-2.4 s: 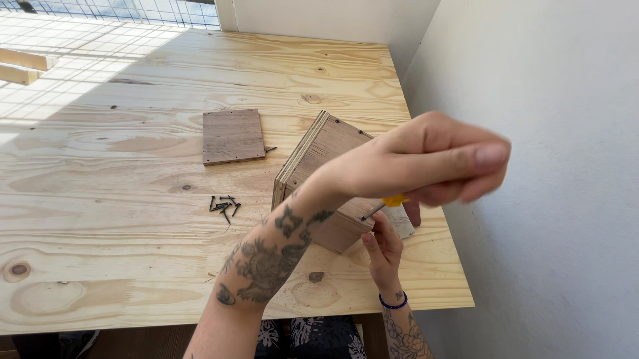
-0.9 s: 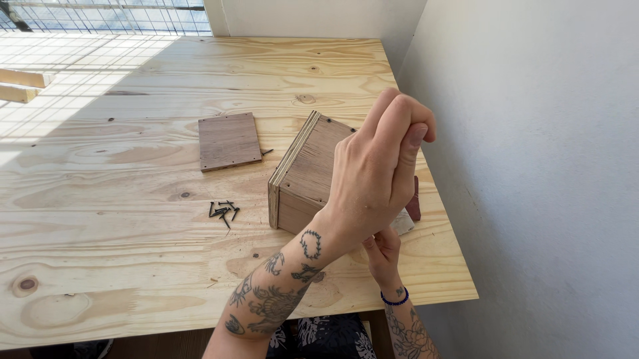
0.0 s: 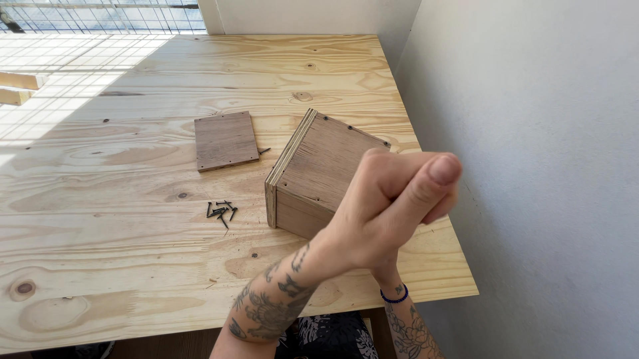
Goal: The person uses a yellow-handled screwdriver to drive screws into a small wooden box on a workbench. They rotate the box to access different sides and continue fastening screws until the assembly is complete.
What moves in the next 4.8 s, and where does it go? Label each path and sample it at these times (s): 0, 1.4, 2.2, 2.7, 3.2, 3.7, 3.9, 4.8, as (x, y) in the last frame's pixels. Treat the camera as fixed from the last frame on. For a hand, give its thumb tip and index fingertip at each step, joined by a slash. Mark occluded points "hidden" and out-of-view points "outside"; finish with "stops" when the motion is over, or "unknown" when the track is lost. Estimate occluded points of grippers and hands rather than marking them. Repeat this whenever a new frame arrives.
yellow-handled screwdriver: hidden hidden hidden hidden (408, 162) (389, 179) (389, 181) (387, 190)
left hand: (443, 150)/(417, 205) (417, 148)/(424, 169) (415, 113)/(413, 146) (403, 120)/(419, 153) (429, 134)/(421, 180) (444, 127)/(430, 168) (407, 108)/(412, 143) (466, 157)/(404, 182)
right hand: (364, 232)/(364, 220) (364, 231)/(367, 231) (361, 231)/(360, 226) (362, 232)/(366, 231) (363, 233)/(374, 237) (361, 232)/(364, 212) (362, 232)/(366, 233) (359, 233)/(364, 212)

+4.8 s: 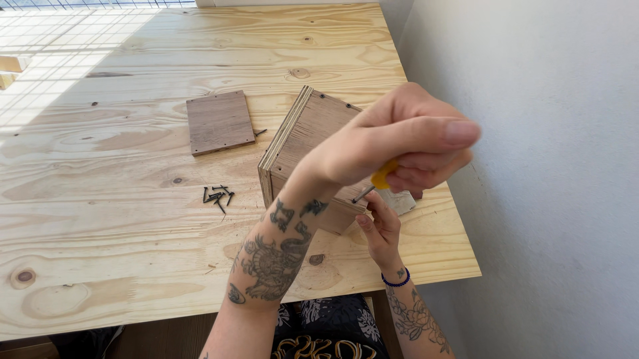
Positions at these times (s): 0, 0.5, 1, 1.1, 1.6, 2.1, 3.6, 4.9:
yellow-handled screwdriver: (385, 175) (422, 137) (378, 168) (378, 169) (389, 131) (414, 124) (425, 138) (415, 119)
left hand: (480, 135)/(406, 165) (475, 109)/(425, 144) (450, 146)/(397, 146) (455, 144)/(405, 140) (428, 114)/(415, 147) (475, 115)/(416, 145) (473, 118)/(444, 142) (451, 120)/(460, 120)
right hand: (360, 215)/(365, 194) (362, 214)/(368, 225) (360, 215)/(366, 195) (359, 215)/(365, 195) (396, 167)/(391, 145) (390, 158)/(385, 138) (385, 174)/(378, 158) (370, 126)/(372, 116)

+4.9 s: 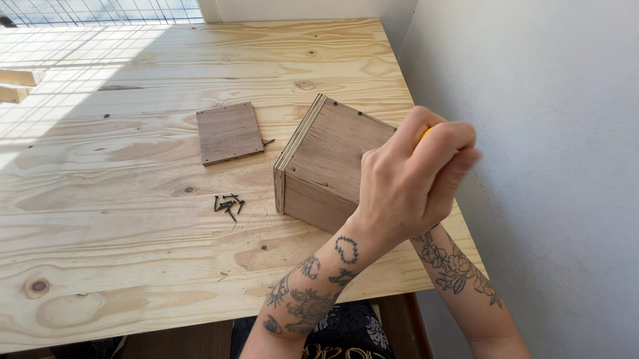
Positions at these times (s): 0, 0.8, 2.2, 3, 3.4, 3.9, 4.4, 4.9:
yellow-handled screwdriver: (425, 135) hidden (335, 272) (341, 281) (369, 295) (364, 292) (372, 261) (305, 82)
black screw: hidden hidden hidden hidden (290, 263) (295, 278) (300, 250) (296, 156)
left hand: (460, 136)/(468, 136) (444, 130)/(438, 152) (295, 258)/(296, 237) (237, 197)/(235, 197) (291, 268)/(294, 257) (293, 272)/(296, 269) (299, 247)/(300, 242) (299, 162)/(296, 156)
right hand: (376, 139)/(378, 129) (379, 150)/(369, 143) (332, 290)/(332, 261) (343, 294)/(340, 279) (382, 312)/(391, 292) (376, 305)/(384, 283) (380, 270)/(389, 245) (283, 94)/(310, 73)

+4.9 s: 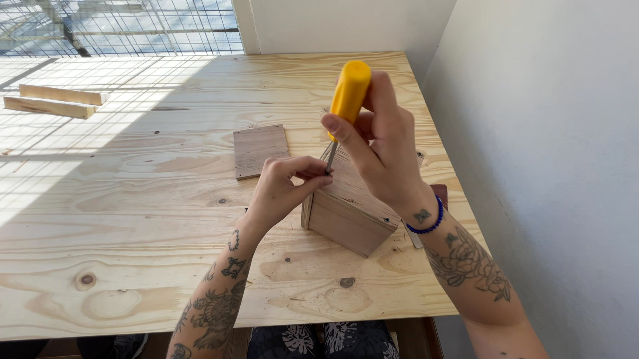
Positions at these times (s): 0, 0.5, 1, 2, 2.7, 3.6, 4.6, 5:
yellow-handled screwdriver: (345, 108) (336, 110) (324, 116) (343, 109) (330, 111) (324, 113) (343, 111) (339, 111)
left hand: (330, 178)/(328, 173) (328, 182)/(324, 178) (343, 83)/(350, 65) (354, 77)/(360, 60) (352, 97)/(340, 61) (326, 81)/(332, 66) (359, 93)/(342, 72) (369, 92)/(357, 67)
right hand: (326, 117)/(350, 101) (315, 115)/(341, 105) (311, 132)/(337, 121) (412, 175)/(412, 151) (413, 175)/(413, 152) (417, 175)/(414, 153) (425, 177)/(419, 151) (425, 177)/(419, 151)

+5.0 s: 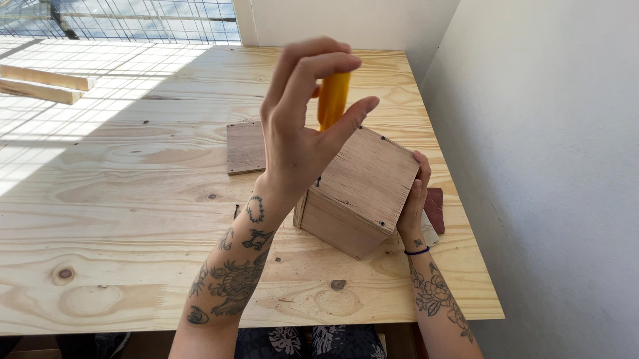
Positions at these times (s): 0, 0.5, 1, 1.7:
yellow-handled screwdriver: (332, 110) (331, 108) (338, 111) (346, 111)
left hand: (364, 90)/(353, 63) (367, 91)/(347, 65) (367, 92)/(362, 57) (367, 102)/(371, 78)

